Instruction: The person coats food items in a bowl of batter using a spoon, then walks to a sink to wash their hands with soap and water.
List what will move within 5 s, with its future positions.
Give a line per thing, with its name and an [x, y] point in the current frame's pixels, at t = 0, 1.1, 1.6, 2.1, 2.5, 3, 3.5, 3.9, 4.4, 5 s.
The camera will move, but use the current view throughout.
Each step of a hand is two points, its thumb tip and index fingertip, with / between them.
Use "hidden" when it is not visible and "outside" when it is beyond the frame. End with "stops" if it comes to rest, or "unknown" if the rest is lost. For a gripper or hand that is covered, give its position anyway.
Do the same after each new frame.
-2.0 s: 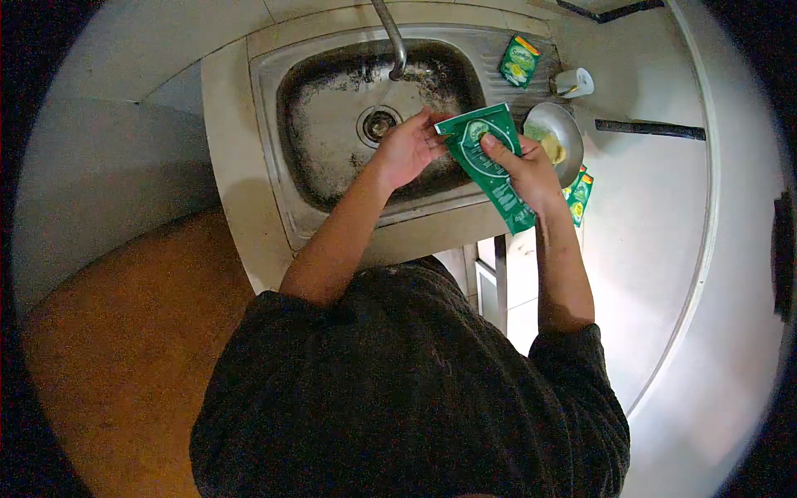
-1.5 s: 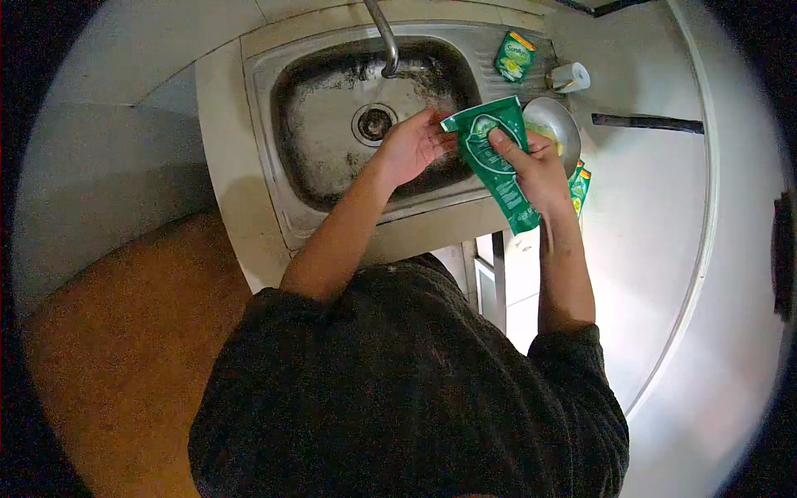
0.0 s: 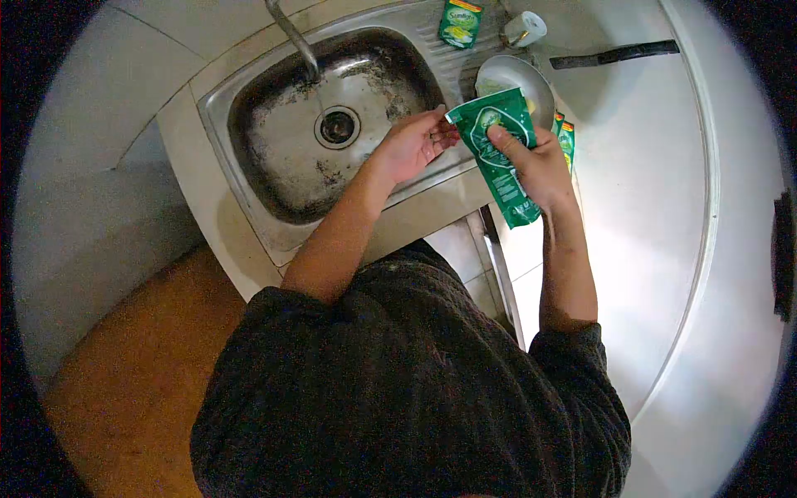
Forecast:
large green dish soap pouch: [501, 151] [518, 103] stops
left hand: [437, 104]/[451, 113] [337, 107]/[346, 105] [229, 175]/[228, 191] [288, 126]/[295, 112] [283, 134]/[297, 125] [282, 136]/[293, 128] [301, 88]/[316, 85] [314, 80]/[324, 91] [307, 83]/[319, 87] [302, 79]/[316, 86]
right hand: [491, 129]/[485, 132] [453, 84]/[453, 78] [316, 97]/[322, 97] [297, 129]/[299, 120] [293, 133]/[298, 133] [287, 127]/[287, 132] [308, 91]/[296, 113] [313, 83]/[305, 100] [316, 76]/[301, 94] [315, 80]/[304, 100]

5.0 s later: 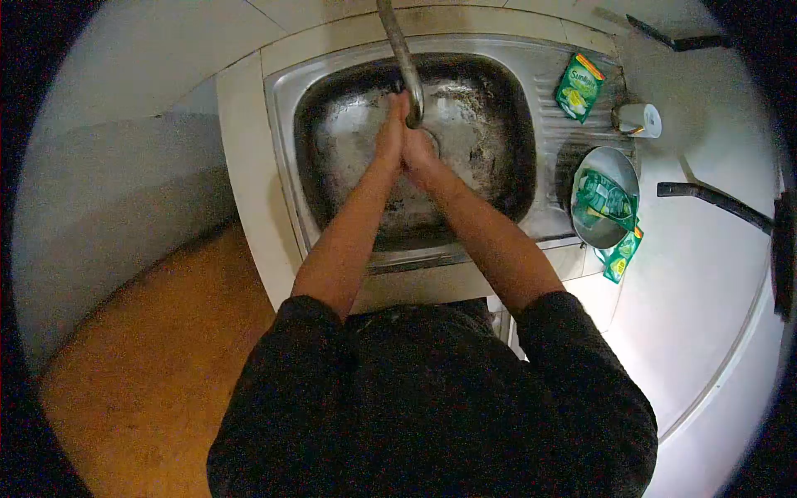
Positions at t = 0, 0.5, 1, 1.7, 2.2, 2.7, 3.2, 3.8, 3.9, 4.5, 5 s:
left hand: [398, 96]/[410, 103] [392, 97]/[405, 102] [406, 105]/[411, 101] [394, 102]/[412, 103] [384, 102]/[401, 107] [362, 130]/[373, 135] [427, 105]/[426, 113] [374, 154]/[365, 163] [365, 166]/[358, 170] [350, 167]/[360, 171] [439, 117]/[431, 125]
right hand: [412, 99]/[392, 113] [402, 104]/[379, 123] [408, 100]/[387, 118] [416, 92]/[394, 114] [395, 106]/[378, 125] [391, 109]/[391, 111] [452, 130]/[447, 121] [387, 110]/[382, 111] [373, 110]/[376, 110] [386, 117]/[385, 127] [486, 143]/[489, 132]

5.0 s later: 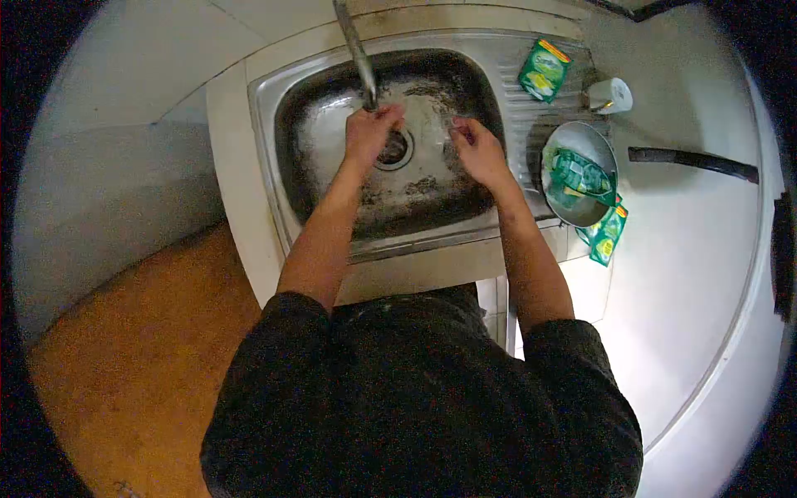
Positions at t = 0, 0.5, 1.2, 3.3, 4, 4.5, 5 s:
left hand: [403, 107]/[397, 116] [367, 136]/[369, 122] [348, 160]/[350, 147] [320, 185]/[323, 201] [360, 137]/[361, 148] [375, 128]/[369, 132] [299, 188]/[299, 184]
right hand: [451, 128]/[455, 119] [411, 106]/[405, 106] [387, 120]/[383, 117] [382, 86]/[380, 85] [416, 109]/[411, 95] [397, 1]/outside outside

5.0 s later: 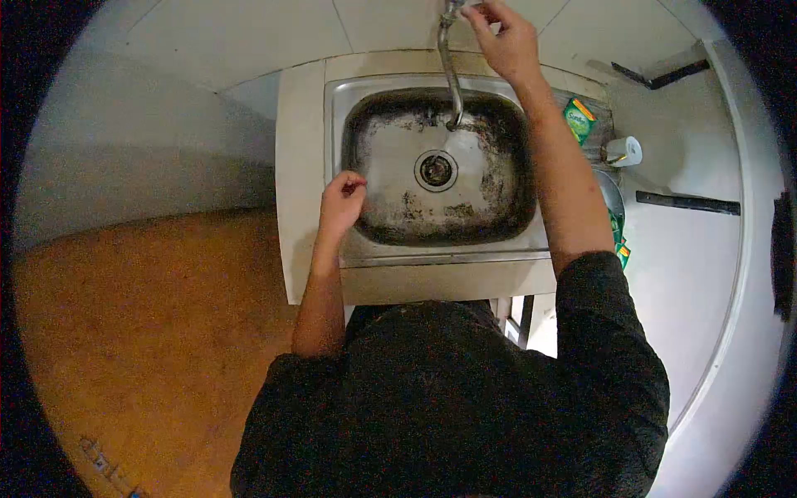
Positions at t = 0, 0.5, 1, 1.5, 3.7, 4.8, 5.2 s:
left hand: [363, 182]/[364, 179] [362, 189]/[363, 185] [371, 186]/[370, 192] [373, 174]/[367, 155] [368, 493]/[363, 487] outside/[235, 495] [209, 488]/[207, 488]
right hand: [466, 9]/[465, 4] [454, 0]/outside [466, 99]/[453, 102] [475, 171]/[481, 147] [380, 481]/[368, 484] [243, 481]/[231, 472] [193, 473]/[187, 471]

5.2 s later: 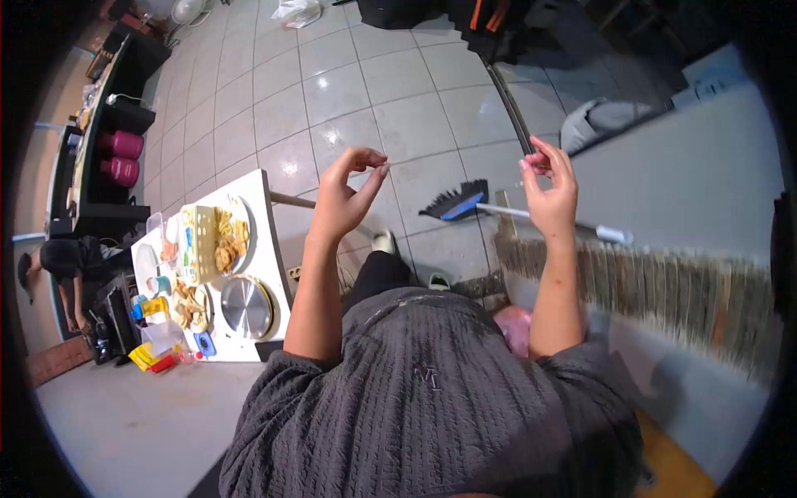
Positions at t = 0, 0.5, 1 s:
left hand: [384, 167]/[379, 156] [272, 19]/[265, 24] outside
right hand: [525, 162]/[531, 138] outside outside

